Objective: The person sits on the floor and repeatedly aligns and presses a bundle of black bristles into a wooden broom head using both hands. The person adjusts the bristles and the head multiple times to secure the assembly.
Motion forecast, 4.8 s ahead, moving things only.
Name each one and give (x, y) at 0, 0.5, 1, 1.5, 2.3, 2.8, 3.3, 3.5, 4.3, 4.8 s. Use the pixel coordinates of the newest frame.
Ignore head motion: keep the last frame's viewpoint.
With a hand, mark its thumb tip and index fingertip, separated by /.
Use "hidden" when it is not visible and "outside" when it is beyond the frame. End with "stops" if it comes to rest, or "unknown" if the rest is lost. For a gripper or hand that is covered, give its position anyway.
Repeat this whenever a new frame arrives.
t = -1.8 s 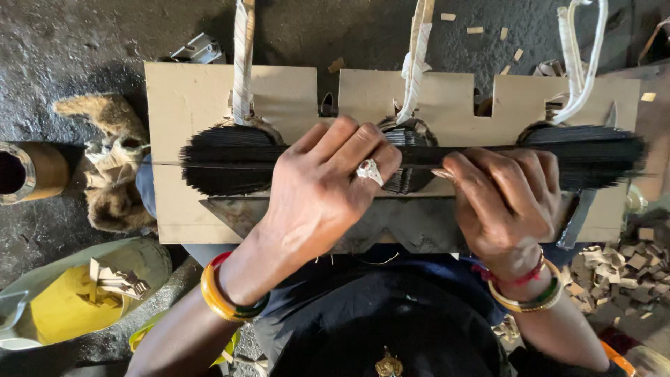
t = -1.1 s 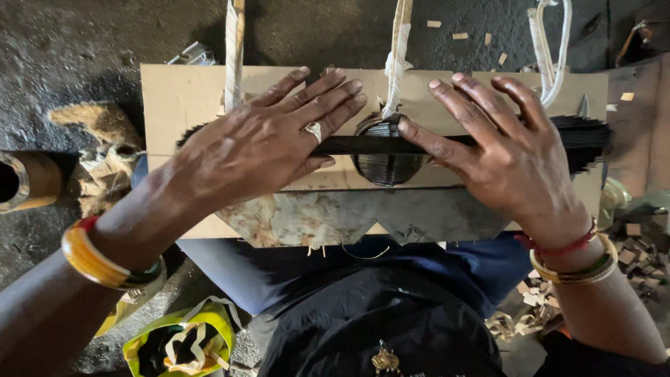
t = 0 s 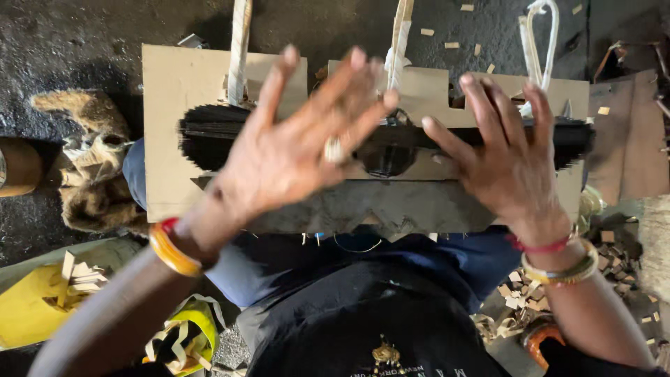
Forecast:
thin notched metal sheet: (372, 199) (370, 204) (374, 203) (367, 205) (412, 149) (397, 148) (390, 150) (394, 149) (372, 147) (370, 147)
left hand: (363, 170)/(391, 101) (358, 234)/(348, 178) (357, 235)/(348, 178) (333, 220)/(355, 203) (403, 154)/(457, 121) (389, 157)/(396, 134) (369, 164)/(378, 137) (357, 144)/(362, 124) (299, 148)/(303, 144) (293, 156)/(295, 152)
right hand: (445, 154)/(435, 126) (397, 238)/(404, 183) (387, 233)/(408, 182) (493, 208)/(484, 201) (618, 125)/(607, 129) (606, 159)/(595, 140) (604, 152)/(593, 136) (584, 155)/(596, 128) (486, 149)/(426, 145) (454, 136)/(403, 142)

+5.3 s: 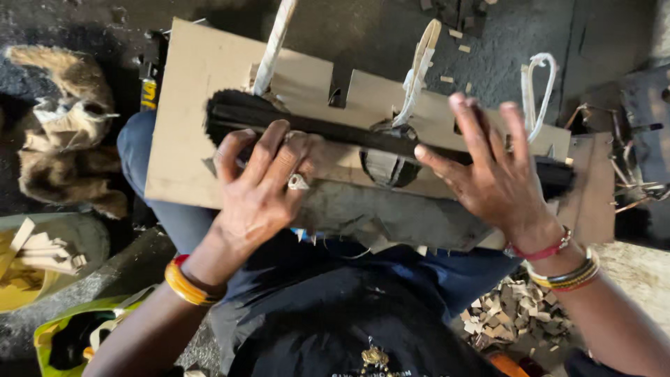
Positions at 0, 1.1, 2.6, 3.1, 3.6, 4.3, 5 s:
thin notched metal sheet: (374, 206) (381, 215) (386, 178) (379, 165) (384, 164) stops
left hand: (305, 175)/(314, 151) (357, 240)/(366, 211) (155, 121)/(155, 135) (169, 106)/(164, 118) (158, 102)/(157, 102) (151, 111)/(152, 117) (306, 136)/(297, 125)
right hand: (446, 163)/(426, 154) (403, 241)/(429, 219) (404, 191)/(399, 180) (429, 191)/(432, 187) (421, 181)/(423, 176) (440, 174)/(438, 172) (443, 167)/(448, 161)

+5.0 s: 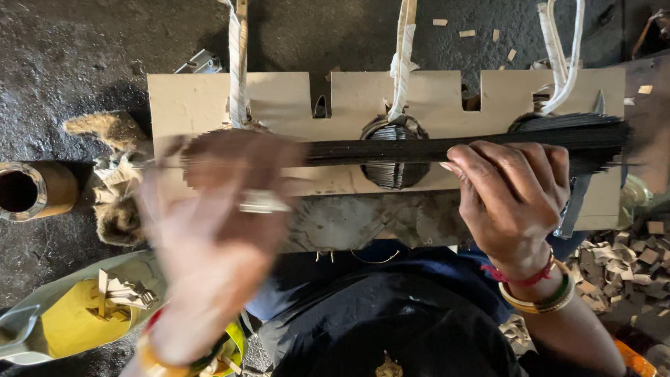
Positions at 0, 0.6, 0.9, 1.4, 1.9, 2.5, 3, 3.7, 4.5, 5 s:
thin notched metal sheet: (387, 213) (387, 213) (387, 213) (387, 213) (387, 213) (380, 214) (380, 215) (376, 215) (408, 167) (416, 160)
left hand: (287, 164)/(272, 157) (319, 142)/(358, 114) (332, 174)/(355, 100) (369, 171)/(395, 77) (363, 172)/(387, 96) (364, 251)/(349, 198) (364, 247)/(347, 193) (351, 235)/(364, 218) (412, 169)/(451, 137) (410, 172)/(429, 145)
right hand: (454, 157)/(455, 150) (446, 160)/(453, 115) (453, 140)/(404, 137) (469, 138)/(422, 137) (464, 156)/(442, 127) (396, 244)/(407, 193) (398, 244)/(408, 194) (556, 199)/(541, 199) outside/(653, 128) outside/(669, 120)

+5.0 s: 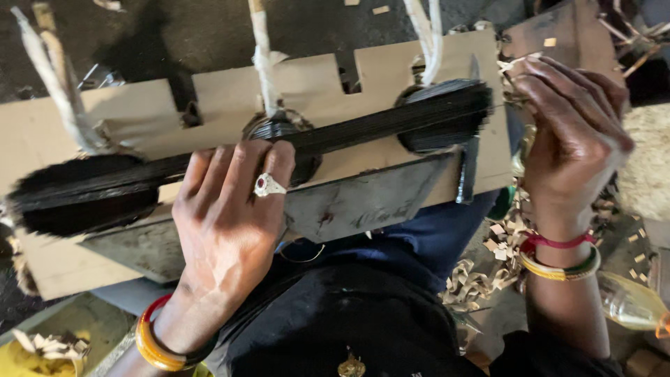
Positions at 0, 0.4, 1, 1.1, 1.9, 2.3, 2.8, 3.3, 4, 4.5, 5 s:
thin notched metal sheet: (293, 162) (270, 167) (270, 174) (271, 171) (244, 167) (252, 164) (250, 169) hidden hidden hidden hidden
left hand: (275, 178)/(280, 148) (231, 190)/(221, 168) (242, 198)/(230, 181) (243, 197)/(230, 178) (171, 181)/(166, 173) (177, 208)/(171, 179) (177, 197)/(182, 197) (243, 242)/(218, 210) (283, 259)/(251, 214) (266, 261)/(248, 220) (99, 247)/(81, 273)
right hand: (557, 103)/(521, 86) (508, 122)/(486, 103) (511, 120)/(487, 103) (511, 119)/(486, 103) (389, 161)/(367, 105) (373, 123)/(299, 155) (344, 128)/(278, 162) (321, 183)/(288, 176) (311, 250)/(316, 192) (319, 242)/(334, 208) (364, 225)/(359, 209)

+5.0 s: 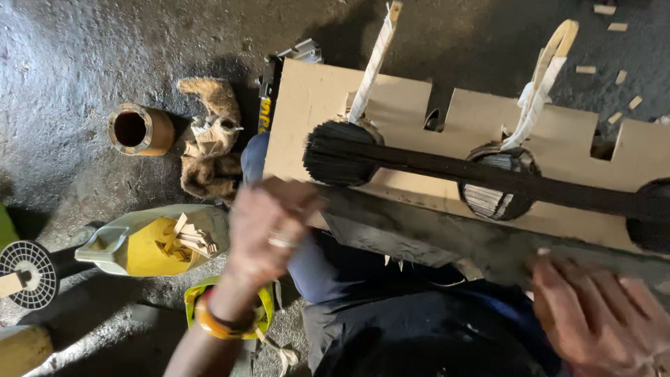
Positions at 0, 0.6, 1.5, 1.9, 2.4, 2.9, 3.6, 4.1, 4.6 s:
thin notched metal sheet: (476, 239) (492, 194) (498, 207) (484, 200) (488, 194) (487, 193) (493, 194) (504, 189) (507, 191)
left hand: (321, 202)/(306, 220) (282, 139)/(281, 141) (309, 164)/(291, 147) (309, 155)/(300, 147) (305, 159)/(295, 151) (305, 161)/(295, 150) (308, 160)/(297, 154) (317, 160)/(308, 152) (322, 155)/(322, 161)
right hand: (541, 287)/(543, 268) (526, 215)/(546, 214) (529, 236)/(558, 236) (515, 229)/(545, 230) (513, 214)/(539, 213) (513, 212)/(536, 210) (522, 203)/(531, 200) (530, 213)/(546, 188) (574, 199)/(601, 206)

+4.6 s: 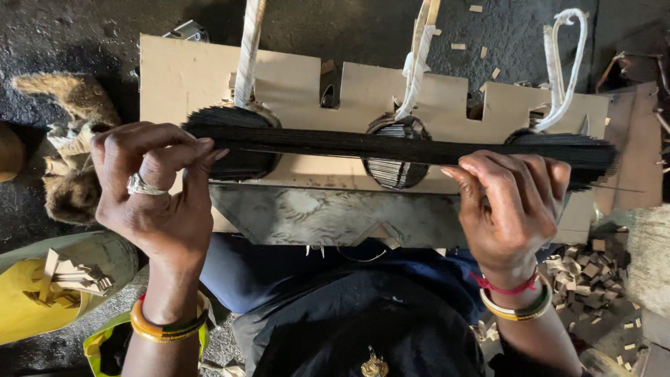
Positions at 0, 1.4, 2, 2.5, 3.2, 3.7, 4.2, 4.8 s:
thin notched metal sheet: (379, 210) (379, 210) (379, 210) (379, 210) (384, 207) (383, 211) (365, 204) (409, 160)
left hand: (206, 145)/(204, 151) (344, 171)/(378, 91) (364, 165)/(402, 80) (363, 196)/(394, 162) (363, 244)/(358, 186) (356, 250)/(359, 196) (365, 226)/(388, 212) (424, 157)/(466, 127)
right hand: (449, 159)/(468, 161) (474, 145)/(433, 138) (476, 143)/(446, 134) (439, 203)/(460, 166) (406, 243)/(418, 194) (400, 242)/(436, 205) (555, 210)/(551, 210) (640, 155)/(635, 149)

